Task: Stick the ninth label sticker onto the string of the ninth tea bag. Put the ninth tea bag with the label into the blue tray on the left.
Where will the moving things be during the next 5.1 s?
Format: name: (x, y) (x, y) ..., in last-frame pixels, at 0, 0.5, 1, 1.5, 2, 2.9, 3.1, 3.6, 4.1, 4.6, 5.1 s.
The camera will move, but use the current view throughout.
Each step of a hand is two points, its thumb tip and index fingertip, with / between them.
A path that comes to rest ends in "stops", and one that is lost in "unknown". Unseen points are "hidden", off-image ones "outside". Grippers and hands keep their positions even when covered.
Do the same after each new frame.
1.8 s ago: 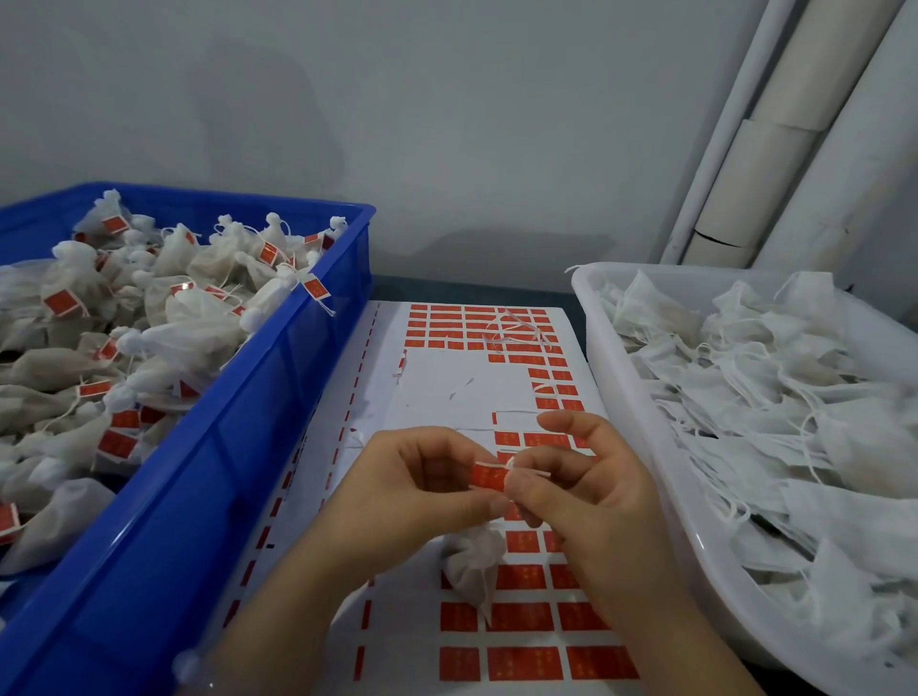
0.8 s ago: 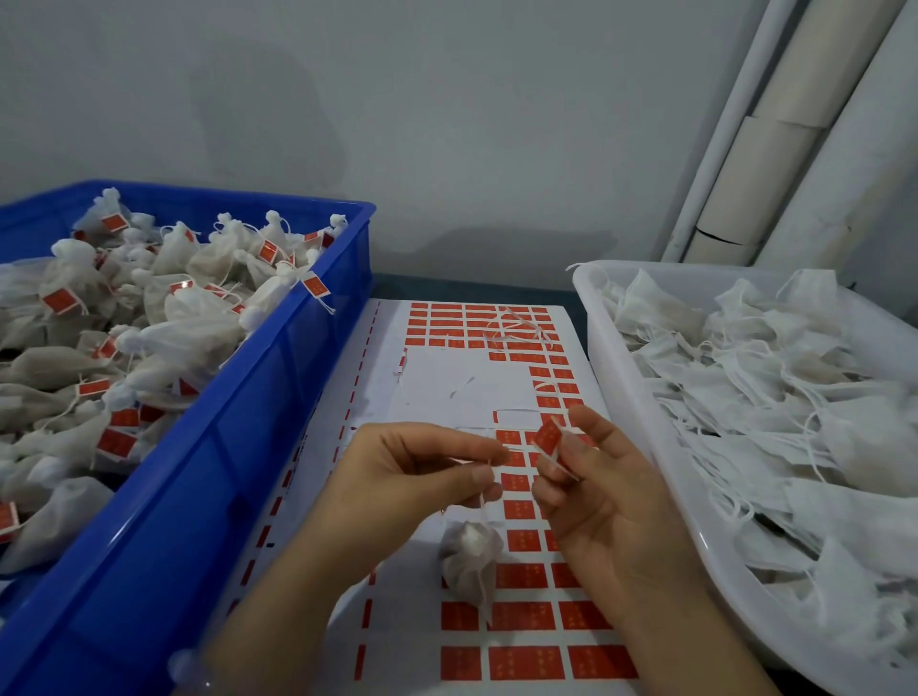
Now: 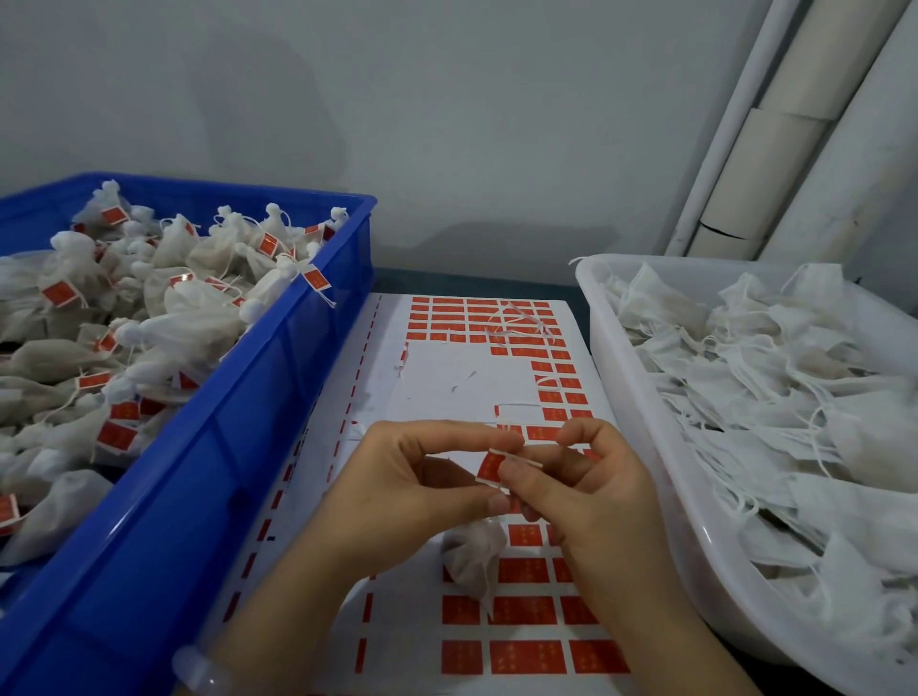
white tea bag with knotted string: (475, 557) (477, 558) (473, 554) (470, 553) (472, 552) (469, 554) (470, 554) (471, 552) (474, 548) (480, 533) (239, 228)
red label sticker: (493, 466) (486, 475) (490, 464) (484, 456) (490, 453) (484, 455) (483, 454) (488, 454) (495, 447) (500, 420) (283, 197)
left hand: (508, 498)/(530, 440) (512, 498)/(540, 439) (514, 491)/(513, 418) (499, 484)/(493, 438) (506, 480)/(501, 450) (503, 478)/(514, 456) (499, 471)/(502, 452) (500, 466)/(504, 454) (495, 453)/(502, 455) (431, 391)/(464, 393) (353, 361)/(324, 330)
right hand: (510, 482)/(528, 430) (493, 479)/(537, 430) (514, 470)/(540, 423) (512, 482)/(538, 417) (517, 478)/(530, 418) (513, 484)/(511, 438) (512, 478)/(494, 458) (498, 457)/(494, 464) (502, 458)/(505, 458) (495, 420)/(496, 433) (286, 191)/(293, 207)

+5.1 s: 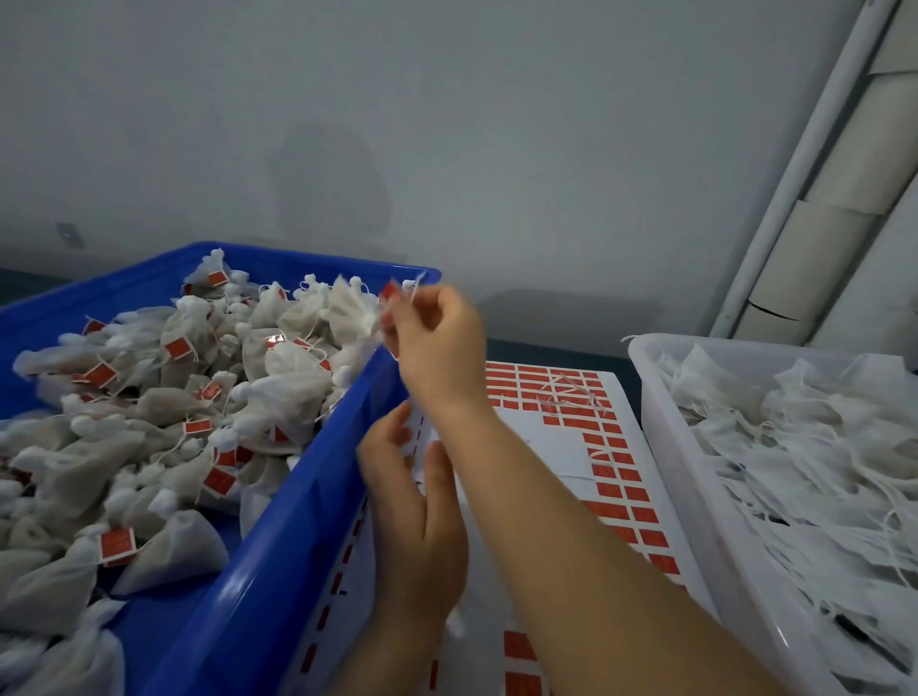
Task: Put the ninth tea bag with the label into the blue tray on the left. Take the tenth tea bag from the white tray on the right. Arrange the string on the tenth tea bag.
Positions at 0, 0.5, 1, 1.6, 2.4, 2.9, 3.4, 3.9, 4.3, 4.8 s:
white tea bag with knotted string: (349, 313) (303, 371) stops
red label sticker: (390, 291) (383, 383) stops
white drawstring tea bag: hidden hidden hidden (694, 341) (509, 547) (512, 566) (510, 585) (489, 567) (488, 568) (523, 575)
left hand: (439, 435)/(411, 402) (506, 486)/(506, 457) (502, 483)/(505, 462) (490, 456)/(488, 436) (483, 486)/(491, 490) (540, 503)/(535, 505) (533, 513)/(536, 528) (504, 509)/(515, 528) (490, 484)/(506, 508) (543, 511)/(557, 526)
right hand: (391, 285)/(393, 296) (568, 334)/(569, 334) (679, 464)/(683, 459) (744, 282)/(709, 311) (527, 499)/(539, 490) (563, 512)/(554, 497) (549, 509)/(557, 502) (603, 478)/(606, 489) (573, 489)/(584, 496) (567, 508)/(546, 521)

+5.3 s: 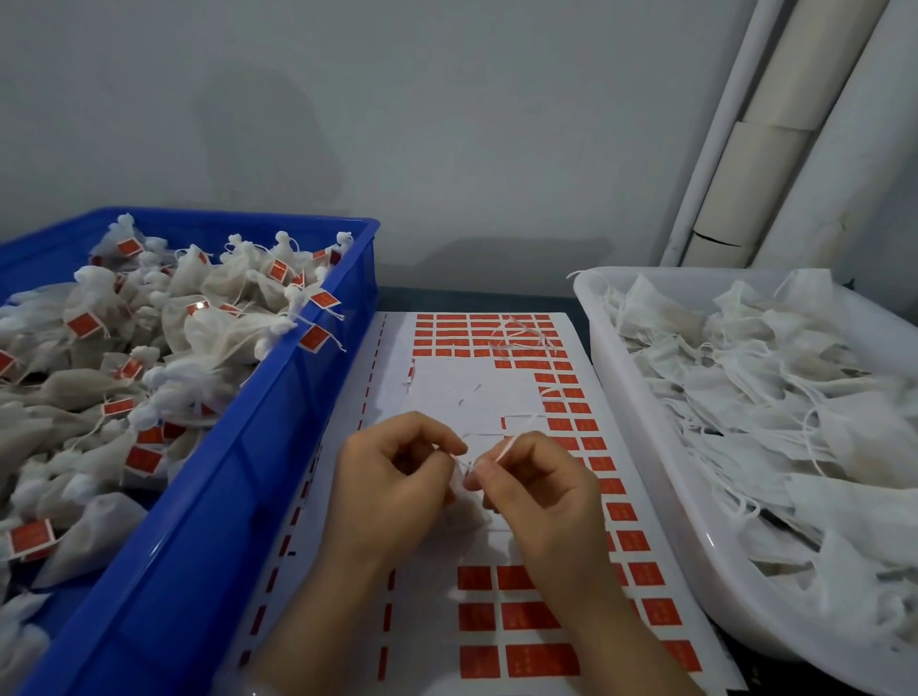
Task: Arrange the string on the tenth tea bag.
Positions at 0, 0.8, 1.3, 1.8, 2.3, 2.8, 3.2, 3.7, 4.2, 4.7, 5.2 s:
white drawstring tea bag: (456, 502) (485, 523) (482, 495) (460, 474) (462, 495) (450, 453) (470, 451) (469, 496) (479, 515) (490, 524) (491, 531)
left hand: (435, 453)/(470, 450) (460, 480)/(480, 482) (475, 450)/(486, 444) (480, 444)/(478, 409) (504, 446)/(483, 442) (453, 418)/(462, 389) (455, 424)/(472, 402) (482, 444)/(490, 412) (498, 457)/(490, 452) (488, 465)/(500, 461) (489, 462)/(503, 457)
right hand: (474, 459)/(475, 470) (460, 475)/(455, 493) (467, 457)/(462, 457) (479, 440)/(460, 424) (486, 443)/(465, 438) (463, 448)/(458, 430) (483, 436)/(472, 426) (473, 450)/(459, 448) (481, 440)/(471, 450) (499, 455)/(473, 436) (488, 446)/(458, 433)

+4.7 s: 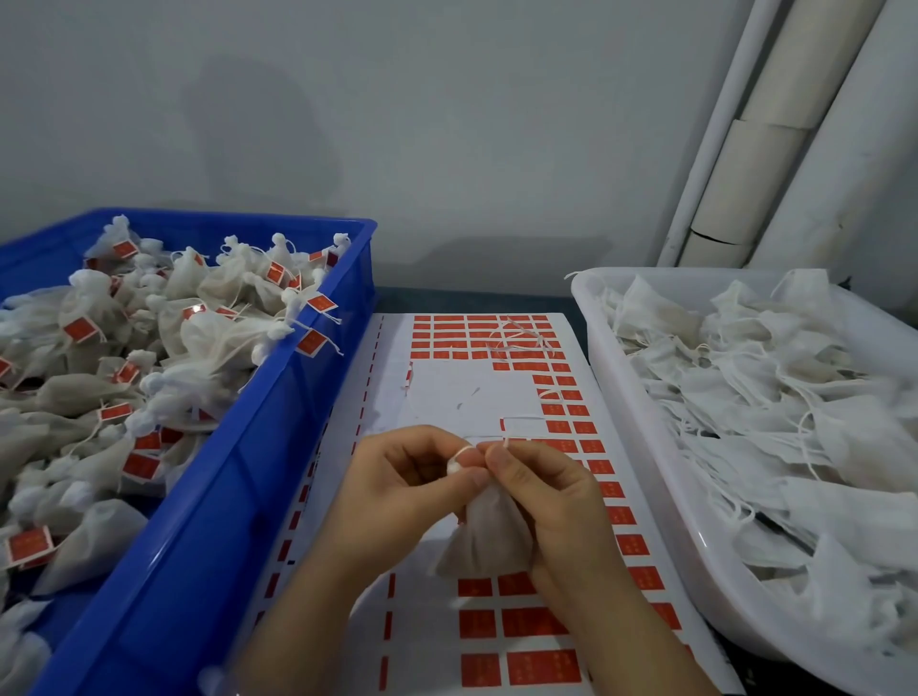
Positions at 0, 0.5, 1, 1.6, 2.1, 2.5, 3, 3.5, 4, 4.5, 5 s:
white drawstring tea bag: (488, 531) (489, 538) (484, 542) (490, 546) (482, 517) (484, 523) (489, 526) (481, 514) (478, 512) (474, 512) (475, 522)
left hand: (485, 472)/(497, 468) (487, 469)/(501, 464) (488, 471)/(495, 475) (495, 483)/(492, 484) (471, 447)/(477, 448) (474, 445)/(482, 441) (484, 461)/(491, 453) (470, 448)/(485, 441) (480, 454)/(490, 458) (463, 452)/(489, 480) (461, 451)/(486, 484)
right hand: (497, 463)/(471, 443) (486, 453)/(456, 439) (496, 443)/(463, 452) (495, 450)/(470, 477) (486, 452)/(463, 450) (491, 454)/(464, 448) (495, 462)/(475, 458) (480, 457)/(474, 456) (482, 456)/(478, 459) (468, 457)/(472, 459) (470, 467)/(468, 463)

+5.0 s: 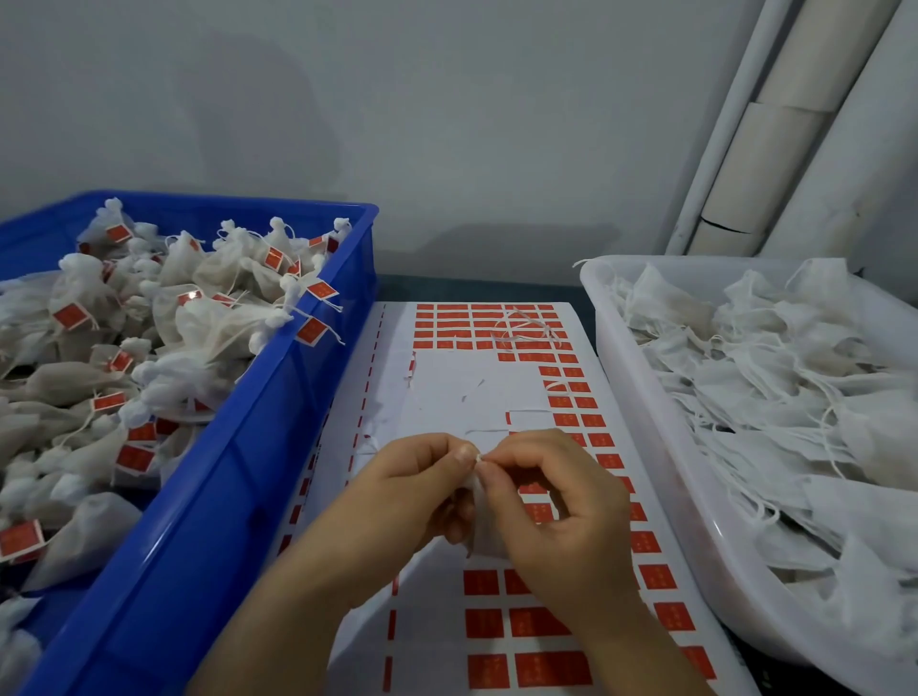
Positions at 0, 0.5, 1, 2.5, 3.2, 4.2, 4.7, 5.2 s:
white drawstring tea bag: (483, 519) (486, 520) (485, 517) (477, 526) (495, 549) (494, 561) (463, 526) (461, 541)
left hand: (468, 445)/(494, 479) (475, 447)/(494, 480) (471, 445)/(489, 475) (513, 481)/(508, 423) (496, 478)/(508, 467) (513, 515)/(519, 502) (469, 474)/(476, 471) (470, 481)/(478, 471)
right hand: (480, 463)/(476, 458) (483, 458)/(481, 463) (479, 466)/(477, 447) (520, 450)/(494, 453) (514, 452)/(491, 457) (532, 442)/(512, 453) (516, 438)/(470, 460) (512, 446)/(482, 471)

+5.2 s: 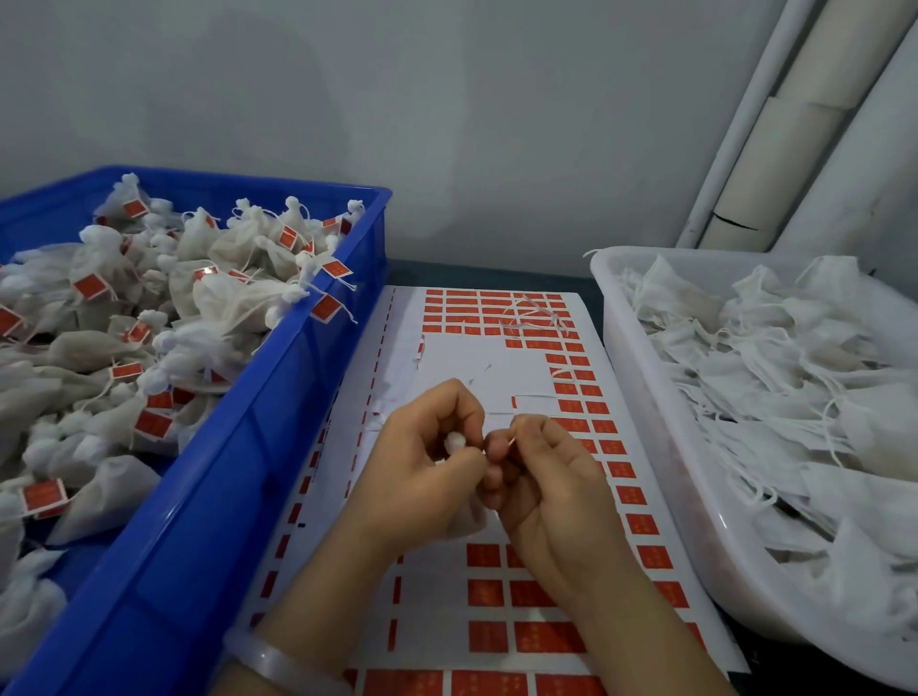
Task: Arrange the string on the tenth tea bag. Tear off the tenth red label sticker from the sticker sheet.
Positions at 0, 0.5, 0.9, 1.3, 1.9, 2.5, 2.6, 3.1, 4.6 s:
white drawstring tea bag: (468, 511) (462, 510) (480, 513) (422, 452) (428, 455) (442, 475) stops
left hand: (477, 455)/(485, 446) (482, 461)/(487, 451) (488, 449)/(497, 448) (402, 390)/(408, 380) (408, 396)/(414, 389) (427, 412)/(439, 411) stops
right hand: (519, 424)/(490, 445) (514, 420)/(498, 443) (521, 411)/(509, 428) (473, 543)/(457, 529) (458, 548)/(448, 533) (453, 543)/(451, 508) (455, 545)/(450, 518) (462, 539)/(454, 524) (467, 514)/(472, 519)

